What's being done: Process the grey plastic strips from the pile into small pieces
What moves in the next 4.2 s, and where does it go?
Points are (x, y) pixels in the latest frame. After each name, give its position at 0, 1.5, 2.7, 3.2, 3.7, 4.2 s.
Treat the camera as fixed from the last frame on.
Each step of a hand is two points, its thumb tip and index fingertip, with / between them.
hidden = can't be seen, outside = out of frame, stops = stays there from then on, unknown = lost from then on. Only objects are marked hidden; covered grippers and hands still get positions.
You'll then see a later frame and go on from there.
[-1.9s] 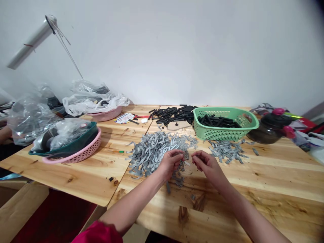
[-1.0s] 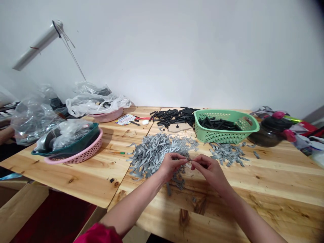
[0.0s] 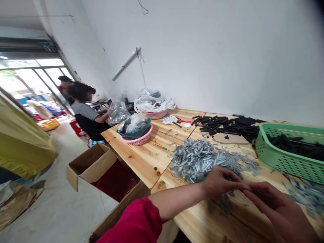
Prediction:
small grey plastic strip: (247, 188) (244, 183) (246, 181) stops
left hand: (251, 189)/(242, 186) (246, 177)/(239, 184) (251, 184)/(243, 179) (251, 183)/(242, 177) stops
right hand: (240, 191)/(242, 188) (245, 185)/(244, 182) (250, 182)/(249, 181) (251, 183)/(248, 181) (261, 184)/(251, 181) (252, 184)/(249, 181)

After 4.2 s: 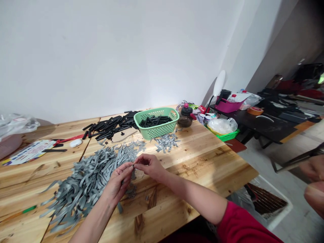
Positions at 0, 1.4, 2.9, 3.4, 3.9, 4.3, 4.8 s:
left hand: (134, 166)/(134, 165) (134, 168)/(134, 165) (135, 170)/(134, 167) (135, 170)/(134, 170) (134, 170)/(133, 172) (135, 172)/(133, 173) (132, 173)/(135, 168)
right hand: (132, 168)/(135, 165) (135, 162)/(136, 161) (135, 169)/(141, 170) (134, 169)/(139, 169) (135, 167)/(138, 163) (133, 170)/(136, 169) (136, 169)/(138, 165)

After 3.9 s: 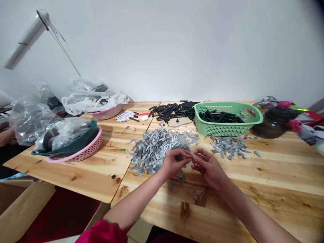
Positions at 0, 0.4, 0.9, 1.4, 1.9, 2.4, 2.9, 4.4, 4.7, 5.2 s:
left hand: (193, 160)/(191, 161) (194, 162)/(191, 161) (192, 161)/(192, 157) (191, 158)/(188, 156) (191, 157)/(188, 155) (191, 157)/(188, 156) (192, 155)/(190, 157) (192, 156)/(187, 159) (193, 157)/(191, 157) (192, 157)/(191, 158)
right hand: (194, 157)/(195, 154) (192, 159)/(192, 158) (195, 160)/(197, 156) (191, 161)/(193, 162) (194, 158)/(193, 159) (194, 159)/(194, 160) (189, 160)/(191, 160) stops

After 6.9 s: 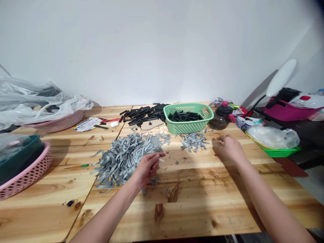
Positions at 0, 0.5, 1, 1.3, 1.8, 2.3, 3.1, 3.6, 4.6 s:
small grey plastic strip: (220, 143) (234, 143) stops
small grey plastic strip: hidden (194, 145) (170, 161) (166, 158) (166, 158) (165, 159) (168, 158) (166, 160) (166, 161)
left hand: (160, 154)/(164, 155) (169, 155)/(171, 159) (171, 155)/(170, 161) (166, 153)/(167, 160) (167, 154)/(168, 162) (168, 155)/(168, 161) (171, 160)/(170, 161) (168, 156)/(167, 160) (169, 157)/(168, 161)
right hand: (214, 142)/(214, 142) (195, 145)/(195, 145) (173, 162)/(173, 161) (169, 158)/(172, 159) (169, 160)/(169, 156) (169, 160)/(168, 156) (171, 160)/(171, 158) (170, 162)/(169, 161) (169, 162)/(168, 163)

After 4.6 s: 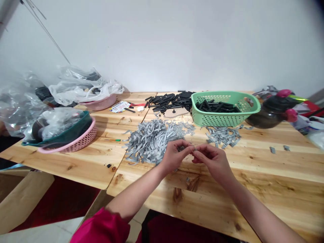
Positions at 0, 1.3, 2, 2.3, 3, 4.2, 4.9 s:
small grey plastic strip: (194, 150) (293, 149) stops
small grey plastic strip: hidden (230, 140) (205, 140) (190, 144) (193, 145) (193, 147) (193, 148)
left hand: (195, 147)/(193, 150) (190, 141)/(191, 149) (195, 144)/(194, 148) (192, 143)/(192, 150) (194, 145)/(193, 150) (194, 147)/(193, 151) (194, 148)/(194, 153)
right hand: (194, 152)/(193, 152) (232, 143)/(232, 141) (211, 144)/(209, 143) (196, 153)/(193, 152) (195, 148)/(196, 146) (195, 150)/(195, 147) (196, 151)/(196, 148)

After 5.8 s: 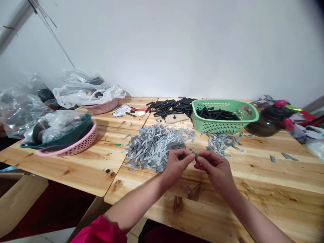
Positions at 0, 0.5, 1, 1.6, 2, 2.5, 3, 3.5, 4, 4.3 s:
small grey plastic strip: (196, 155) (196, 157) (198, 157) (198, 159) (197, 158) (198, 156) (197, 155) (249, 148) (294, 156) (294, 156)
small grey plastic strip: hidden hidden hidden hidden hidden hidden hidden hidden (228, 144) (206, 148)
left hand: (196, 155)/(194, 162) (197, 157)/(194, 163) (198, 157)/(195, 163) (198, 158)/(195, 161) (198, 155)/(193, 161) (198, 155)/(194, 160) (192, 147)/(194, 157) (178, 144)/(176, 149) (185, 142)/(185, 149) (195, 150)/(196, 157)
right hand: (198, 158)/(197, 156) (198, 159)/(199, 158) (199, 160)/(199, 159) (197, 162)/(199, 161) (197, 159)/(198, 159) (197, 160)/(198, 159) (198, 157)/(197, 155) (247, 147)/(249, 148) (227, 143)/(226, 146) (209, 152)/(207, 150)

